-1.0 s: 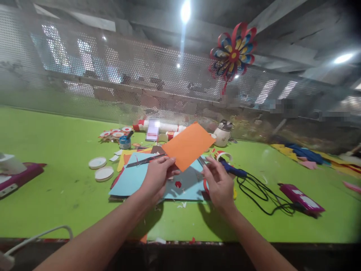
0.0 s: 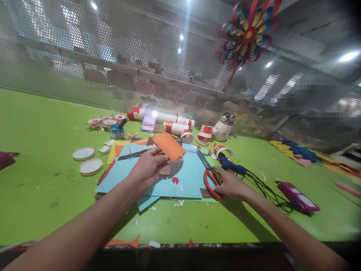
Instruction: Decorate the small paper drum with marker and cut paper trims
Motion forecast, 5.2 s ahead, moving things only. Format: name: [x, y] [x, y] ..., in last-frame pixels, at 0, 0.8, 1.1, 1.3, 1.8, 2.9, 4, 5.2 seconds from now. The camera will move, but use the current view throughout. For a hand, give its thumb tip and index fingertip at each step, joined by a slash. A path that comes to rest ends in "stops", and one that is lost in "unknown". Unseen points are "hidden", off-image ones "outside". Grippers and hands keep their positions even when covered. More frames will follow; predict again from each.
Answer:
orange paper sheet: [169, 146] [162, 124] [164, 124] [167, 130] [169, 134] [170, 135] [170, 138] [169, 138]
scissors with red and yellow handles: [211, 176] [213, 201] [208, 195] [201, 190] [192, 181] [191, 185] [188, 186] [188, 188]
left hand: [171, 157]/[170, 149] [168, 132]/[164, 127] [169, 135]/[166, 129] [172, 139]/[168, 132] [176, 141]/[172, 135] [180, 142]/[174, 137] [179, 144]/[174, 139] [173, 140]/[171, 141]
right hand: [217, 188]/[213, 167] [212, 200]/[209, 197] [203, 198]/[199, 195] [197, 194]/[194, 188] [191, 189]/[189, 181] [191, 194]/[189, 180] [192, 191]/[189, 181] [193, 194]/[190, 185]

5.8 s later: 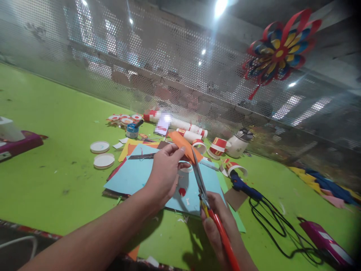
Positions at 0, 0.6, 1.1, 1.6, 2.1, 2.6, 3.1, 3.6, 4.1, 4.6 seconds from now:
left hand: [190, 148]/[188, 149] [190, 149]/[188, 151] [189, 150]/[188, 152] [189, 152]/[187, 156] [192, 152]/[191, 152] [194, 152]/[192, 150] [191, 152]/[190, 152] [189, 151]/[185, 155] stops
right hand: [205, 214]/[199, 202] [206, 214]/[201, 203] [208, 213]/[199, 204] [215, 209]/[202, 205] [215, 210]/[203, 208] [215, 209]/[201, 209] [215, 210]/[200, 211] [216, 213]/[199, 211] [220, 215]/[198, 206] [217, 215]/[201, 211]

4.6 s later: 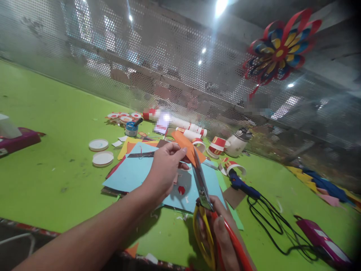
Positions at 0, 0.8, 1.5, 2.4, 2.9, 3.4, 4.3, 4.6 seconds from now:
orange paper sheet: [188, 148] [190, 148] [190, 148] [195, 152] [197, 149] [194, 146] [196, 151] [196, 151]
left hand: [189, 149]/[186, 153] [189, 149]/[186, 153] [191, 149]/[188, 152] [196, 157]/[194, 151] [198, 156]/[195, 149] [196, 155]/[193, 147] [196, 156]/[194, 146] [197, 158]/[194, 147]
right hand: [217, 212]/[200, 209] [215, 214]/[201, 213] [219, 219]/[198, 208] [212, 217]/[200, 212] [219, 219]/[200, 206] [210, 217]/[196, 205] [212, 220]/[199, 207] [213, 222]/[200, 207]

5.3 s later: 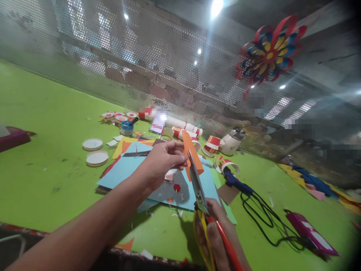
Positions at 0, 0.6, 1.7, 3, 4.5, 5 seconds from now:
orange paper sheet: [192, 153] [193, 155] [196, 162] [200, 160] [197, 155] [193, 155]
scissors with red and yellow handles: [205, 215] [207, 216] [211, 220] [209, 222] [206, 221] [205, 219]
left hand: [190, 158]/[190, 149] [191, 161]/[193, 153] [191, 169]/[196, 159] [185, 153]/[182, 160] [185, 150]/[186, 158] [186, 151]/[187, 159]
right hand: [207, 220]/[196, 209] [207, 220]/[197, 211] [210, 229]/[201, 219] [203, 233]/[198, 224] [201, 227]/[196, 226] [199, 222]/[194, 222]

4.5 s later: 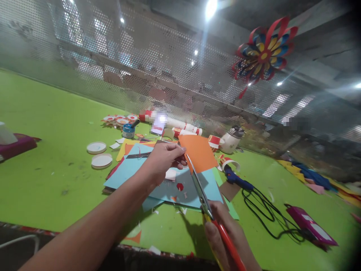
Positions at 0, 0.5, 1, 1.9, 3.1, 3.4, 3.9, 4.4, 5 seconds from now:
orange paper sheet: [199, 154] [195, 154] [197, 157] [192, 160] [199, 160] [202, 160] [199, 158] [199, 162] [200, 163]
scissors with red and yellow handles: [210, 216] [209, 213] [207, 215] [206, 213] [207, 213] [206, 213] [209, 211] [212, 208] [210, 206]
left hand: [186, 150]/[188, 157] [188, 151]/[189, 158] [186, 150]/[185, 154] [185, 150]/[185, 154] [187, 149]/[187, 153] [187, 150]/[186, 155] [195, 157]/[188, 161] stops
right hand: [206, 221]/[200, 221] [203, 217]/[199, 217] [202, 219]/[197, 219] [203, 217]/[196, 218] [206, 217]/[197, 217] [204, 218]/[196, 218] [205, 214]/[200, 214] [210, 211]/[202, 208] [206, 208]/[199, 207]

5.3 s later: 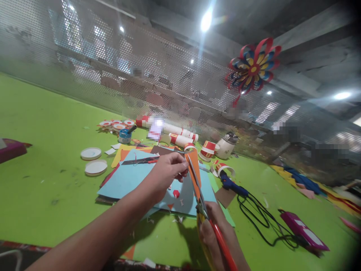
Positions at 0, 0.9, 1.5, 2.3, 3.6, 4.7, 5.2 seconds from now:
orange paper sheet: [194, 170] [194, 174] [190, 173] [191, 176] [181, 188] stops
narrow orange paper trim: hidden hidden hidden hidden [186, 169] [186, 160] [189, 159]
left hand: [194, 165]/[185, 169] [192, 166]/[187, 169] [193, 166]/[186, 169] [193, 169]/[187, 171] [193, 165]/[187, 169] [185, 154]/[178, 156] [183, 151]/[177, 153]
right hand: [202, 216]/[195, 215] [201, 216]/[195, 214] [208, 215]/[198, 212] [210, 220]/[202, 213] [198, 207]/[203, 205] [194, 179]/[199, 172] [199, 169]/[204, 158]

